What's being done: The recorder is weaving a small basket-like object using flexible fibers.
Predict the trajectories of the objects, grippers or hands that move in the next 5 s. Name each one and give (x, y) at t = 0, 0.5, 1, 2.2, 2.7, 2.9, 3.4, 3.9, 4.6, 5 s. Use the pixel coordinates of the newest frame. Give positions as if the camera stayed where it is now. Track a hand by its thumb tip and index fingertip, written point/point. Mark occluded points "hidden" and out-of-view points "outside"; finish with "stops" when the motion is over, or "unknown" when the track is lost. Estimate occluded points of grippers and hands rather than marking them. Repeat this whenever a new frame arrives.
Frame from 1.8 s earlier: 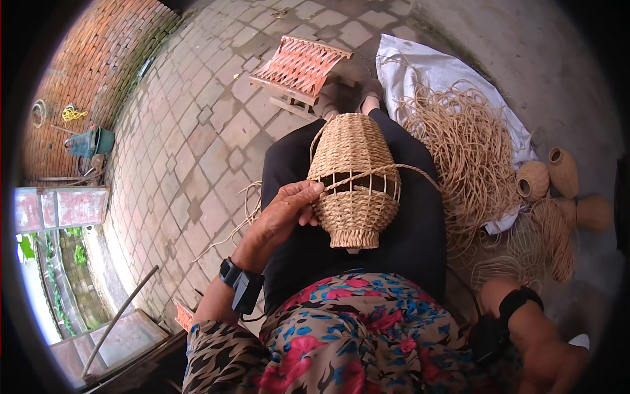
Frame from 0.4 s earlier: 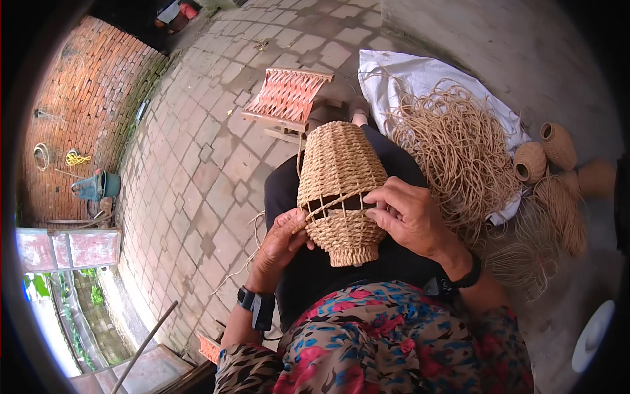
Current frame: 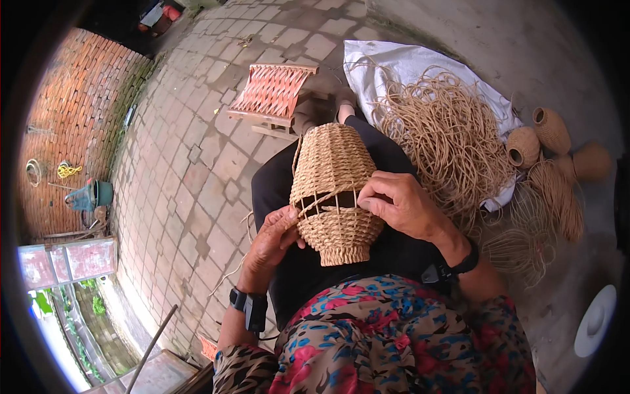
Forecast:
tan twisted fiber strand: (340, 191) (364, 178) (376, 173) (416, 142) hidden hidden hidden hidden hidden hidden
long tan twisted fiber strand: hidden hidden hidden hidden hidden hidden (447, 161) (455, 80) (386, 126) (370, 158)
left hand: (294, 209)/(305, 220) (300, 207)/(309, 217) (316, 208)/(322, 217) (379, 158)/(387, 154) (307, 109)/(303, 100) (309, 118)/(307, 112) (313, 125)/(312, 120) (411, 114)/(403, 72) (128, 219)/(131, 213) (127, 246)/(131, 239)
right hand: (364, 207)/(365, 200) (372, 202)/(362, 196) (399, 171)/(373, 165) (496, 99)/(497, 102) (496, 122)/(503, 109) (468, 185)/(470, 188) (448, 157)/(449, 154) (519, 104)/(503, 104) (553, 123)/(553, 122) (596, 113)/(596, 91)

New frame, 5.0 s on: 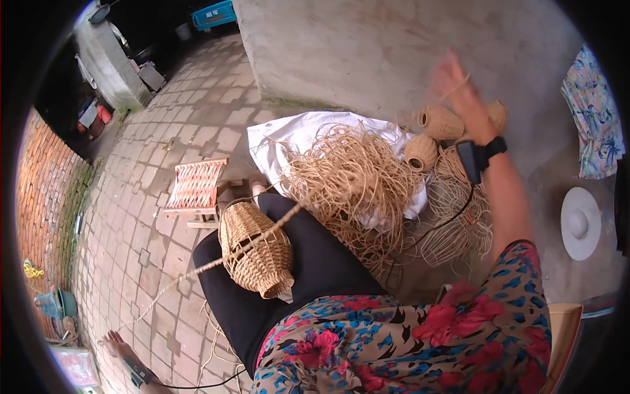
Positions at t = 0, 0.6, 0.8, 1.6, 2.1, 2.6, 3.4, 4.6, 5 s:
long tan twisted fiber strand: (285, 218) (312, 270) (325, 279) (314, 270) (298, 245) (299, 241) (270, 248) (268, 242) (265, 242)
left hand: (102, 338)/(104, 333) (102, 331)/(97, 319) (105, 245)/(110, 230) (280, 283)/(281, 284) (248, 247)/(252, 236) (237, 258)/(236, 254) (258, 246)/(273, 227) (239, 249)/(239, 226) (247, 253)/(255, 222)
right hand: (448, 76)/(443, 59) (483, 87)/(492, 73) (395, 115)/(387, 96) (337, 240)/(327, 231) (306, 248)/(309, 247) (309, 241)/(314, 240) (280, 247)/(281, 245) (276, 238)/(277, 236) (267, 243)/(270, 240)

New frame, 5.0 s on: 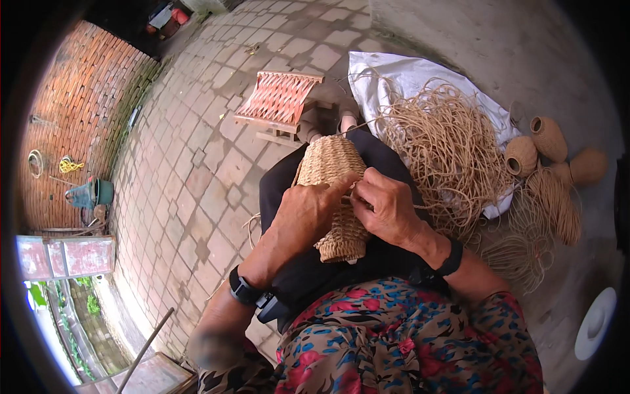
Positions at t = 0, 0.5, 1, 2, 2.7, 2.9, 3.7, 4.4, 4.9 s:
partly woven vase-shaped basket: (334, 195) (333, 194) (324, 197) (345, 196) (343, 200) (353, 200) (336, 201) stops
long tan twisted fiber strand: (352, 194) (317, 185) (321, 194) (327, 206) (340, 203) (327, 194) (325, 203) (335, 218) (397, 203)
left hand: (329, 203)/(353, 172) (283, 184)/(282, 159) (304, 207)/(300, 181) (276, 229)/(272, 212) (321, 213)/(320, 180) (282, 189)/(278, 167) (322, 214)/(317, 197) (334, 209)/(331, 208) (330, 203)/(329, 203)
right hand: (357, 199)/(363, 198) (352, 174)/(352, 168) (338, 190)/(334, 187) (324, 153)/(327, 140) (345, 148)/(345, 134) (359, 147)/(355, 136) (345, 189)/(349, 185) (346, 202)/(348, 189) (330, 214)/(334, 213)

